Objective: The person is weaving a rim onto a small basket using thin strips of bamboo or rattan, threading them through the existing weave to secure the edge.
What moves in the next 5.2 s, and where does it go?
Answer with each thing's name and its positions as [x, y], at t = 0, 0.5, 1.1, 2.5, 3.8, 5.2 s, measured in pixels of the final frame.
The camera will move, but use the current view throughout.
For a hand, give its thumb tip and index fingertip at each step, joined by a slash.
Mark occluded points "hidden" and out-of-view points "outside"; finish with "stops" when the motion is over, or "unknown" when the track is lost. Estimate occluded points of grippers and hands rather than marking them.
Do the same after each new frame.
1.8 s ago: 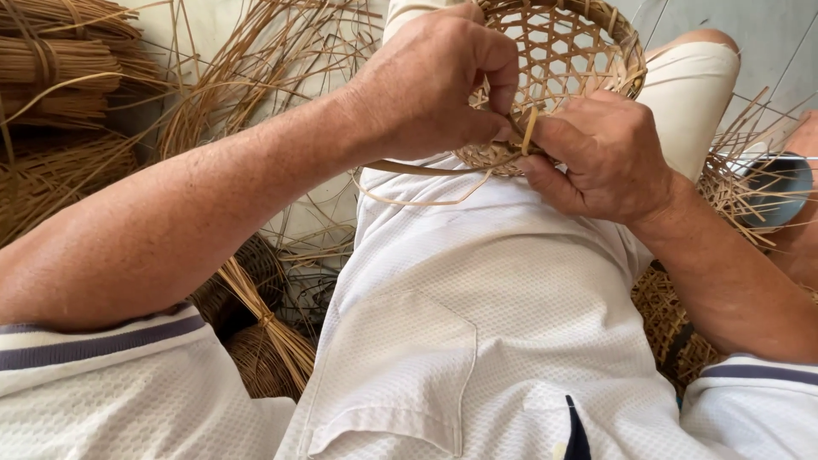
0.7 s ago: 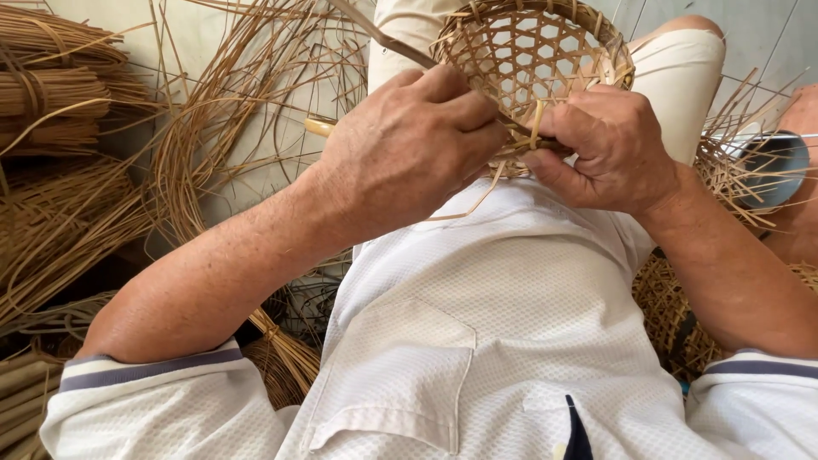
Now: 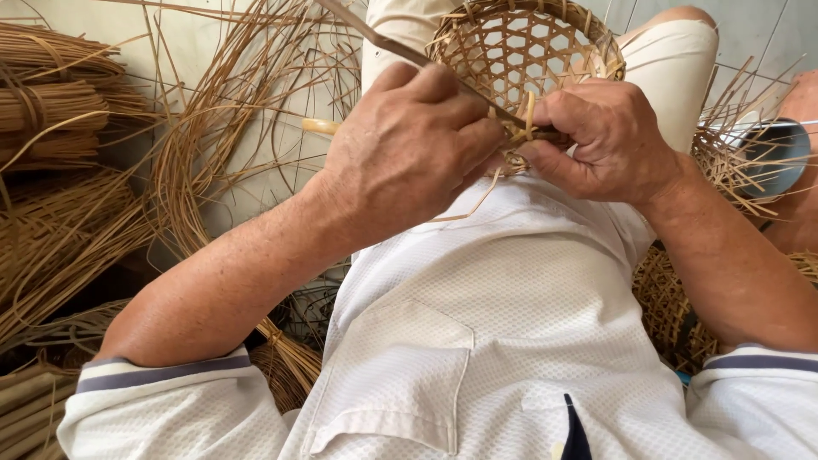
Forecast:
small woven bamboo basket: [524, 74] [526, 75] [532, 133] [543, 137] stops
thin rattan binding strip: [483, 199] [486, 206] [496, 198] [504, 216] [501, 218] [498, 220]
wide flat bamboo rim strip: [383, 42] [370, 50] [373, 8] outside [395, 16] [411, 13]
left hand: [508, 165]/[487, 139] [504, 155]/[503, 135] [541, 121]/[539, 84] [568, 141]/[565, 96] [528, 130]/[551, 120] [525, 128]/[533, 130]
right hand: [519, 148]/[537, 135] [519, 150]/[536, 138] [563, 122]/[575, 118] [574, 142]/[594, 143] [554, 155]/[579, 145] [551, 165]/[574, 154]

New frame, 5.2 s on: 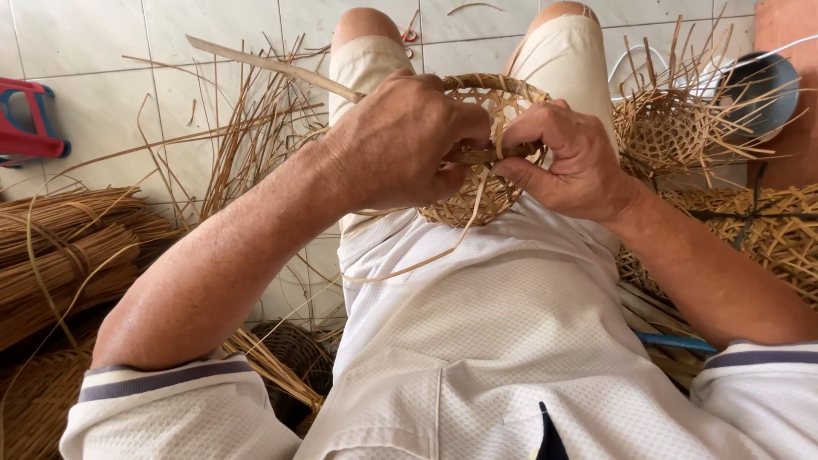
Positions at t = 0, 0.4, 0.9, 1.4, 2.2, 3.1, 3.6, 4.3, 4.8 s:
thin rattan binding strip: [465, 230] [468, 229] [466, 232] [462, 228] [462, 230] [456, 222] [458, 224] [464, 229] [457, 251]
wide flat bamboo rim strip: [339, 89] [343, 104] [341, 99] [350, 97] [354, 108] [349, 101] [345, 96] [352, 99] [346, 116]
left hand: [462, 148]/[467, 148] [473, 163]/[476, 152] [473, 161]/[483, 155] [460, 155]/[465, 156] [484, 153]/[468, 152] [482, 168]/[481, 137] [461, 152]/[481, 127] [458, 153]/[476, 126] [463, 201]/[472, 183]
right hand: [495, 170]/[511, 155] [496, 176]/[510, 165] [497, 174]/[507, 151] [494, 172]/[511, 159] [503, 173]/[506, 159] [506, 165]/[510, 151] [521, 170]/[526, 154] [525, 170]/[531, 151] [510, 209]/[528, 200]

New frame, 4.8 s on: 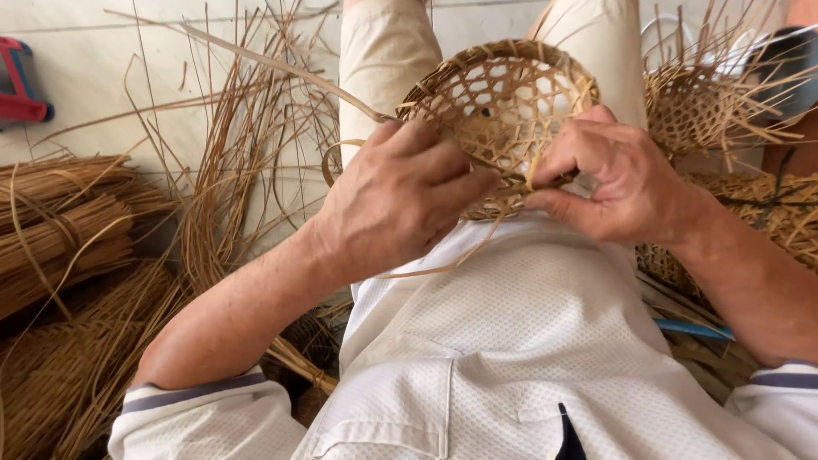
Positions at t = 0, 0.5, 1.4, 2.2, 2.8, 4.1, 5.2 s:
small woven bamboo basket: [498, 121] [500, 110] [499, 125] [497, 129] [501, 132] [498, 139] [478, 151]
thin rattan binding strip: [470, 249] [470, 239] [474, 234] [475, 233] [476, 240] [400, 182] [331, 115]
wide flat bamboo rim strip: [351, 100] [346, 97] [343, 97] [351, 101] [351, 99] [351, 97] [306, 96]
left hand: [480, 197]/[491, 177] [481, 201]/[484, 175] [496, 165]/[494, 153] [492, 154]/[496, 136] [487, 141]/[486, 136] [482, 131]/[469, 141] [442, 67]/[427, 86]
right hand: [528, 203]/[549, 194] [524, 196]/[538, 184] [540, 172]/[543, 158] [541, 158]/[541, 145] [536, 155]/[506, 116] [529, 154]/[506, 143] [538, 124]/[498, 97]

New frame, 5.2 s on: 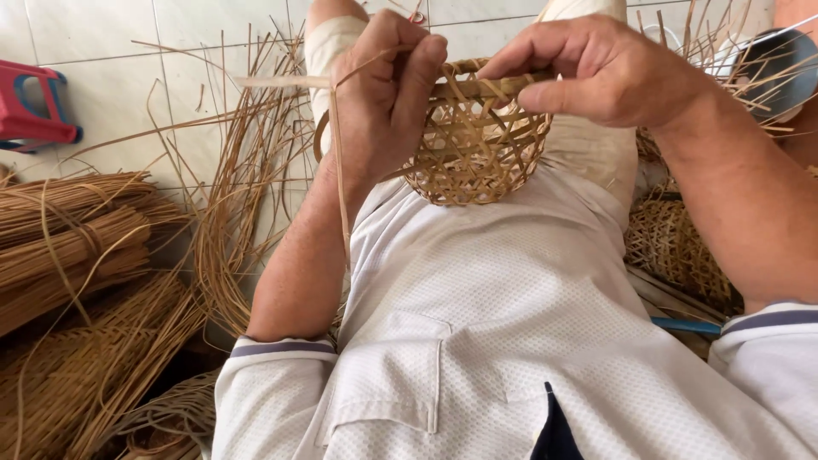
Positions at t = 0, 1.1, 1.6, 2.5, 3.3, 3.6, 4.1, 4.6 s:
small woven bamboo basket: [476, 133] [453, 128] [462, 130] [459, 136] [465, 139] [465, 139] [470, 138] [463, 134]
thin rattan binding strip: [337, 89] [424, 226] [417, 225] [411, 217] [427, 234] stops
wide flat bamboo rim strip: [313, 82] [307, 96] [277, 76] [289, 49] [310, 84] [314, 84] [315, 81] [315, 98]
left hand: [439, 42]/[426, 61] [470, 187]/[459, 174] [409, 139]/[449, 113] [471, 87]/[465, 73] [476, 123]/[458, 102] [485, 114]/[471, 102] [480, 106]/[457, 104] [476, 95]/[455, 91]
right hand: [530, 105]/[492, 80] [514, 128]/[489, 117] [500, 132]/[488, 115] [500, 132]/[476, 82] [500, 134]/[498, 129] [513, 132]/[496, 118] [509, 105]/[512, 123] [488, 119]/[487, 92]

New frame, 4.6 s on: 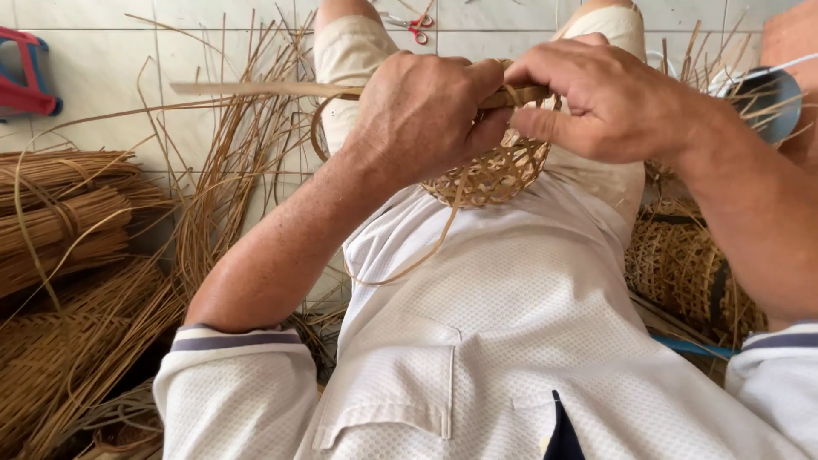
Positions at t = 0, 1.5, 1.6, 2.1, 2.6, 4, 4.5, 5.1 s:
thin rattan binding strip: [441, 238] [480, 245] [474, 242] [495, 241] [369, 130] [352, 137] [344, 152] [350, 136]
wide flat bamboo rim strip: [339, 91] [331, 91] [334, 82] [349, 103] [347, 103] [317, 114] [306, 118] [306, 120]
left hand: [503, 99]/[482, 94] [487, 110]/[491, 90] [486, 108]/[491, 88] [510, 154]/[532, 119] [460, 122]/[473, 116] [398, 65]/[436, 84] [405, 84]/[435, 106] [412, 42]/[457, 64]
right hand: [513, 124]/[512, 97] [536, 106]/[506, 108] [527, 98]/[506, 106] [512, 93]/[528, 125] [527, 102]/[505, 110] [548, 123]/[508, 116] [528, 125]/[502, 117] [538, 132]/[522, 143]

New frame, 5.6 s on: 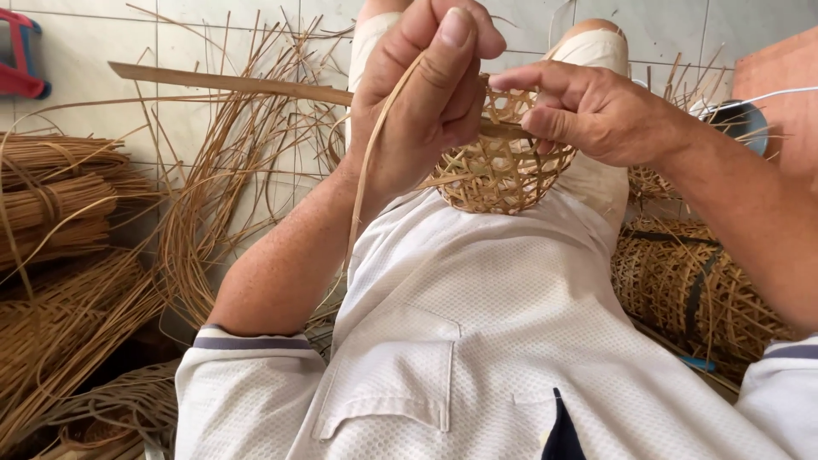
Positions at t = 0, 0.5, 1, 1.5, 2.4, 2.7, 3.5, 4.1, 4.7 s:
small woven bamboo basket: [498, 143] [496, 151] [503, 134] [529, 114] [535, 182] [565, 171] [584, 134] [549, 140] [556, 120]
thin rattan binding strip: [381, 121] [461, 183] [394, 54] [369, 130] [369, 125] [401, 116] [398, 96] [387, 111] [380, 158]
wide flat bamboo rim strip: [313, 92] [318, 119] [346, 75] [370, 138] [386, 106] [412, 97] [414, 88] [386, 98] [362, 158]
left hand: [454, 26]/[490, 48] [537, 72]/[532, 74] outside/[489, 24] [530, 249]/[566, 184] [525, 146]/[514, 136] [532, 169]/[532, 143] [583, 156]/[564, 138] [562, 177]/[568, 110] [531, 231]/[568, 181]
right hand: [529, 122]/[495, 87] [517, 155]/[513, 153] [513, 148]/[535, 161] [527, 166]/[549, 162] [650, 130]/[573, 111] [660, 149]/[622, 107] [682, 143]/[637, 117] [543, 189]/[566, 152] [538, 229]/[572, 214]

